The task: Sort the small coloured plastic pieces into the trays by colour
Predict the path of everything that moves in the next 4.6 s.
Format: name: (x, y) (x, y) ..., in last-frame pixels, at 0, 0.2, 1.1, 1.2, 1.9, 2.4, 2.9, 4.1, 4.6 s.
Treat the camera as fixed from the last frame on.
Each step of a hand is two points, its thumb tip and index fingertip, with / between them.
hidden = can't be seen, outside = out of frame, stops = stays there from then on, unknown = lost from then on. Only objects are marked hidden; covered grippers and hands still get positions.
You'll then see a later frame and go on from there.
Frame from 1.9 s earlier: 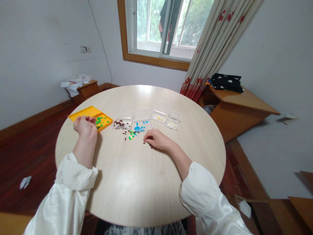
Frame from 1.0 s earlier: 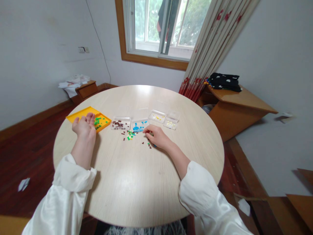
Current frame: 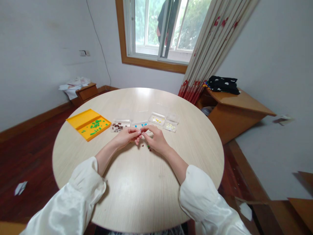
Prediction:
left hand: (144, 133)/(141, 137) (131, 124)/(130, 127) (98, 123)/(96, 125) (98, 123)/(95, 125) (127, 122)/(128, 123) (143, 134)/(145, 133) (143, 135)/(146, 131) (144, 135)/(142, 133) (143, 134)/(142, 132)
right hand: (143, 133)/(139, 132) (146, 131)/(142, 130) (149, 141)/(145, 143) (148, 141)/(145, 144) (145, 132)/(143, 133) (143, 133)/(140, 135) (143, 134)/(137, 131) (143, 133)/(139, 131) (143, 132)/(140, 133)

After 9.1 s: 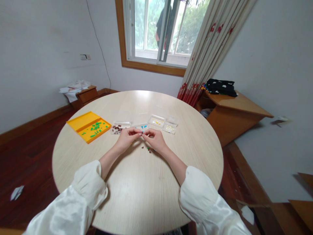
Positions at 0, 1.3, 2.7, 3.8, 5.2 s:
small brown plastic piece: (142, 147) (142, 147) (142, 147) (143, 146) (142, 131)
left hand: (144, 134)/(142, 133) (143, 134)/(140, 132) (119, 124)/(120, 123) (142, 146)/(144, 149) (144, 135)/(143, 133)
right hand: (142, 135)/(142, 137) (141, 136)/(138, 136) (154, 136)/(146, 137) (149, 151)/(147, 151) (145, 134)/(145, 132)

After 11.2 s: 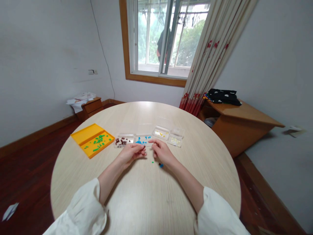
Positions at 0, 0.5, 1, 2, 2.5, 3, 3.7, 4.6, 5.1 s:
right hand: (151, 146)/(147, 143) (149, 145)/(147, 142) (150, 146)/(151, 145) (146, 150)/(148, 147) (146, 150)/(146, 147) (147, 149)/(145, 148) (147, 150)/(144, 148) (147, 150)/(145, 151) (146, 150)/(145, 151)

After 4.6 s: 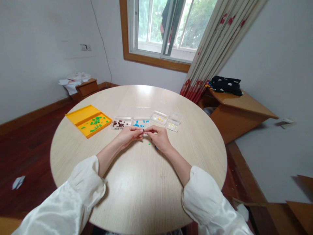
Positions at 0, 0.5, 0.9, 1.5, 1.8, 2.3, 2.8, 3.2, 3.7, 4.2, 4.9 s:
small brown plastic piece: (144, 131) (144, 130) (144, 130) (144, 130) (144, 129) (143, 130) (143, 130) (143, 130) (144, 130) (144, 130) (120, 116)
left hand: (146, 132)/(144, 132) (147, 132)/(144, 133) (147, 131)/(145, 132) (146, 131)/(145, 132) (146, 131)/(144, 132) (146, 130)/(144, 132) (145, 130)/(144, 132) (145, 130)/(144, 132) (146, 131)/(144, 132) (147, 131)/(145, 131) (122, 117)/(121, 118)
right hand: (145, 132)/(143, 132) (144, 132)/(143, 133) (144, 132)/(142, 130) (144, 131)/(142, 130) (145, 131)/(142, 129) (145, 131)/(141, 130) (144, 131)/(142, 131) (144, 131)/(142, 131) (144, 131)/(141, 128) (145, 131)/(141, 128) (145, 131)/(142, 126)

